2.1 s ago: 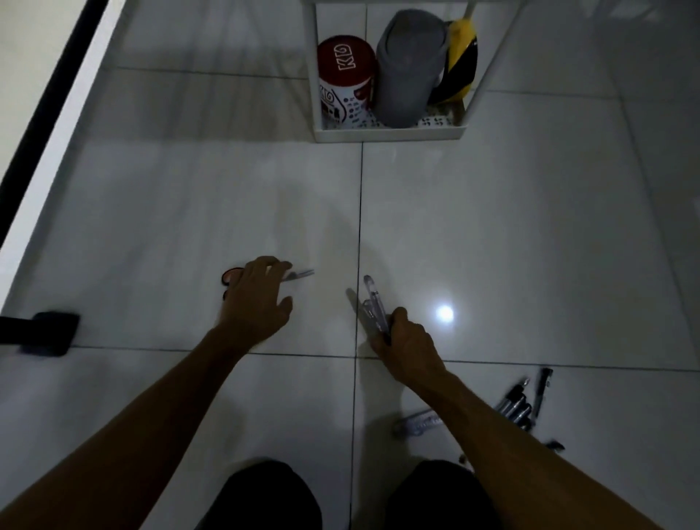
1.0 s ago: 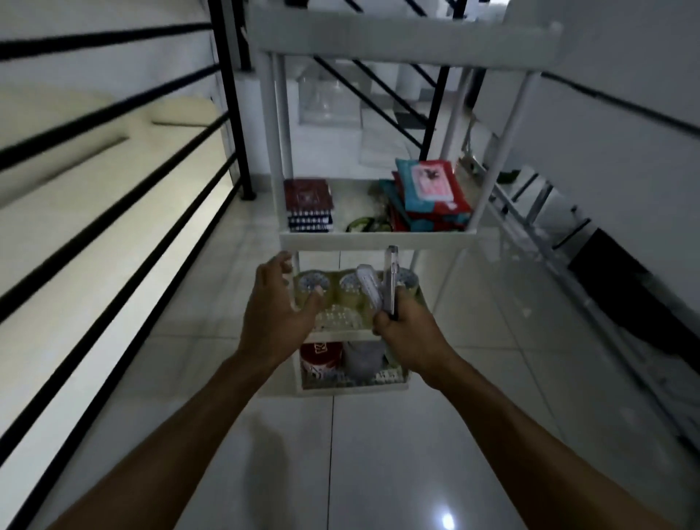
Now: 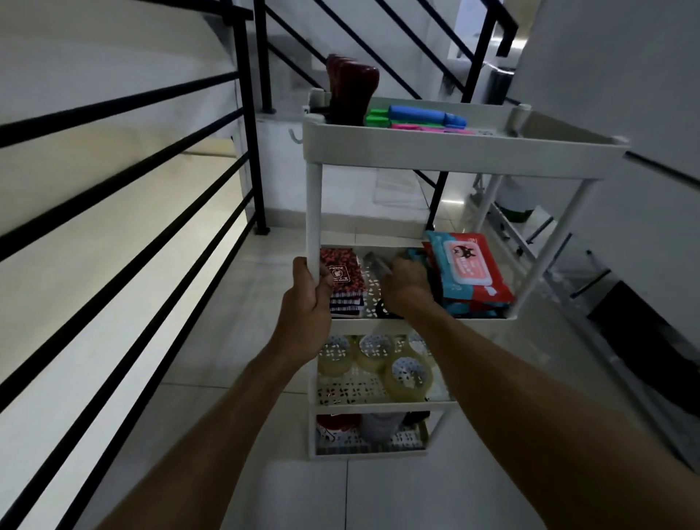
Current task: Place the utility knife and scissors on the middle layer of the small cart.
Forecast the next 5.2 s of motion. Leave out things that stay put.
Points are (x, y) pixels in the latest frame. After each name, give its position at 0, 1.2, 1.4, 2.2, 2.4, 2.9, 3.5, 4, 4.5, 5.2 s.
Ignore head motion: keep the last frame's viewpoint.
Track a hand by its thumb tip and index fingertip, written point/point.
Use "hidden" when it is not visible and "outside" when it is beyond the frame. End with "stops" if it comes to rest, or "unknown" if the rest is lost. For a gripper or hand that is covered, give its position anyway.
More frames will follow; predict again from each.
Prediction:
blue and clear utility knife: outside outside outside outside outside outside (392, 255) (376, 278) stops
left hand: (328, 276)/(327, 275) (364, 525)/(349, 480) outside outside outside outside (338, 349)/(334, 311) (329, 381)/(328, 342) (293, 482)/(290, 441) outside
right hand: (381, 270)/(388, 273) (407, 500)/(414, 455) outside outside outside outside (394, 266)/(400, 261) (378, 290)/(382, 283) (340, 452)/(356, 412) outside

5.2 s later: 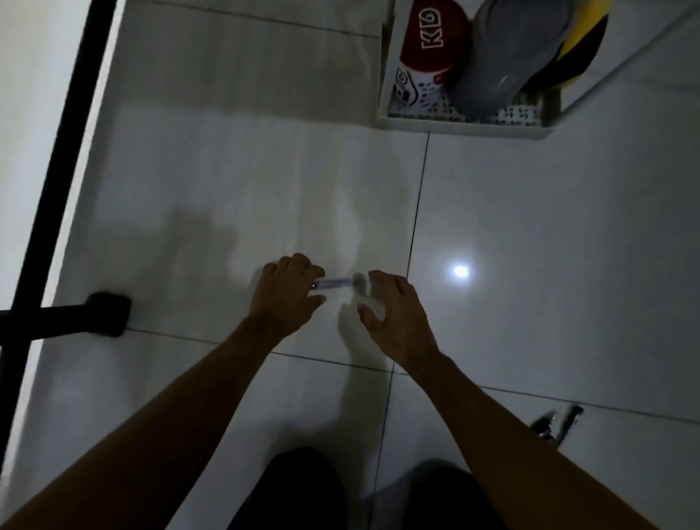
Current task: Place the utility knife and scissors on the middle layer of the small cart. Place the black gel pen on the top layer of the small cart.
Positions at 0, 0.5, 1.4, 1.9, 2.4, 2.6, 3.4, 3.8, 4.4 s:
orange and black scissors: (313, 285) (359, 268) outside hidden hidden hidden hidden hidden hidden
left hand: (322, 296)/(318, 275) (363, 262)/(355, 263) unknown
right hand: (359, 308)/(371, 273) (341, 298)/(354, 266) outside unknown

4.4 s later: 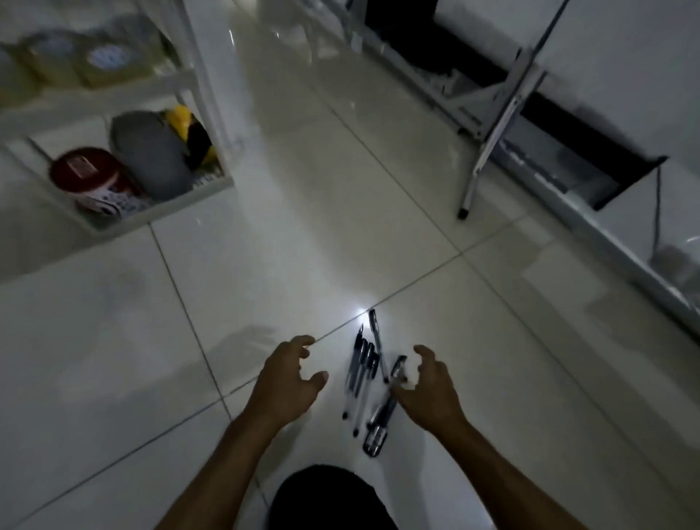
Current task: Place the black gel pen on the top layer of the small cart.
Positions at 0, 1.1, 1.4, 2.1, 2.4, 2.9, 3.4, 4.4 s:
bunch of black gel pens: (360, 372) (342, 330) (338, 330) (235, 212) outside hidden hidden hidden
bunch of black gel pens: (384, 410) (393, 330) (382, 321) (302, 184) outside hidden hidden hidden
left hand: (328, 372)/(314, 339) (340, 350)/(335, 339) (332, 347)/(329, 337) (237, 221)/(239, 229) outside unknown
right hand: (388, 388)/(415, 349) (383, 346)/(395, 327) (389, 357)/(386, 339) (296, 221)/(301, 233) outside unknown

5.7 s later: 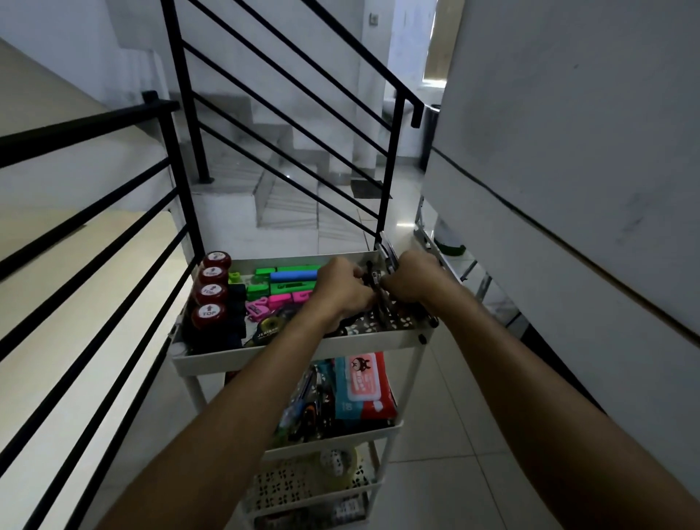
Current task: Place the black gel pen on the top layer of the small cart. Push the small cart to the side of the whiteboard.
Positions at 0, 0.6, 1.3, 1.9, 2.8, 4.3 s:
bunch of black gel pens: (370, 286) (367, 301) (367, 301) (367, 301) (367, 301) hidden
bunch of black gel pens: (390, 268) (384, 268) (378, 285) (384, 301) (384, 301) hidden
small white tiered cart: (317, 382) (317, 382) (317, 382) (317, 382) (316, 385) (318, 400)
left hand: (375, 301)/(370, 282) (352, 274)/(351, 251) (349, 291)/(342, 259) (276, 373)/(268, 339) (224, 375)/(215, 380) (241, 434)/(227, 426)
right hand: (385, 279)/(394, 284) (373, 278)/(382, 286) (365, 284)/(370, 267) (369, 358)/(402, 291) (393, 342)/(390, 346) (377, 411)/(390, 394)

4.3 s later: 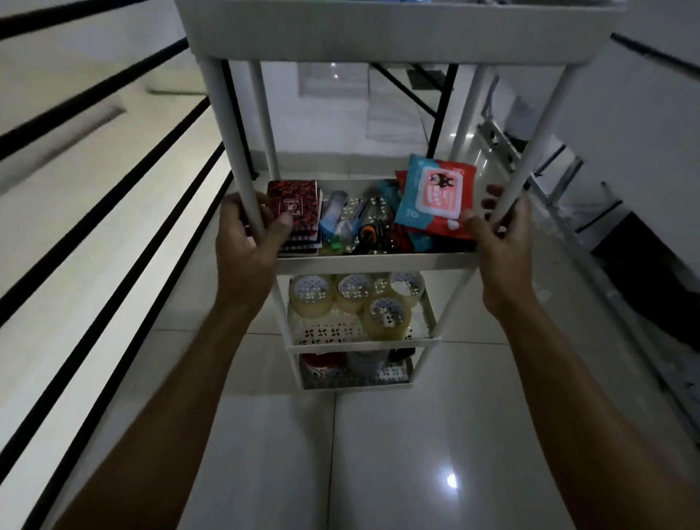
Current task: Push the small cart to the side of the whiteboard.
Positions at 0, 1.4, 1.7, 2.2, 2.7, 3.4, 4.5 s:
small white tiered cart: (374, 235) (366, 260) (364, 258) (357, 305) (361, 304) (359, 299) (371, 229)
left hand: (288, 216)/(270, 208) (304, 324)/(291, 326) (317, 351)/(286, 329) (309, 363)/(313, 341) (309, 375)/(310, 373) (312, 374)/(307, 374) outside/(258, 483)
right hand: (466, 212)/(486, 193) (424, 318)/(439, 320) (413, 340)/(436, 329) (409, 357)/(406, 342) (404, 374)/(415, 368) (403, 374)/(414, 370) outside/(480, 460)

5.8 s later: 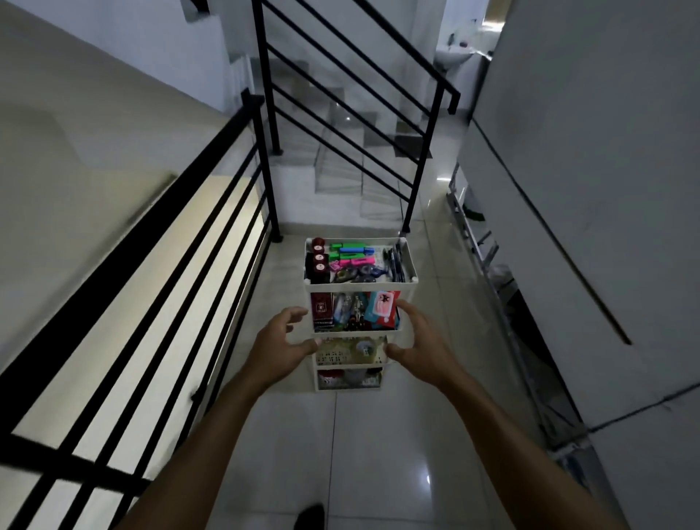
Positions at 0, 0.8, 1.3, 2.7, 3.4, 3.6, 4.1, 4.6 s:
small white tiered cart: (355, 309) (355, 309) (352, 307) (387, 315) (451, 323) (471, 324) (462, 319) (523, 345)
left hand: (321, 340)/(307, 310) (326, 279)/(301, 248) (344, 279)/(306, 247) (379, 276)/(357, 253) (451, 284)/(430, 256) (476, 282)/(458, 255) (481, 275)/(475, 243) (521, 295)/(511, 266)
right hand: (385, 347)/(398, 300) (390, 288)/(401, 250) (393, 291)/(398, 247) (434, 302)/(432, 264) (506, 321)/(511, 277) (534, 320)/(538, 281) (528, 316)/(536, 279) (586, 341)/(603, 306)

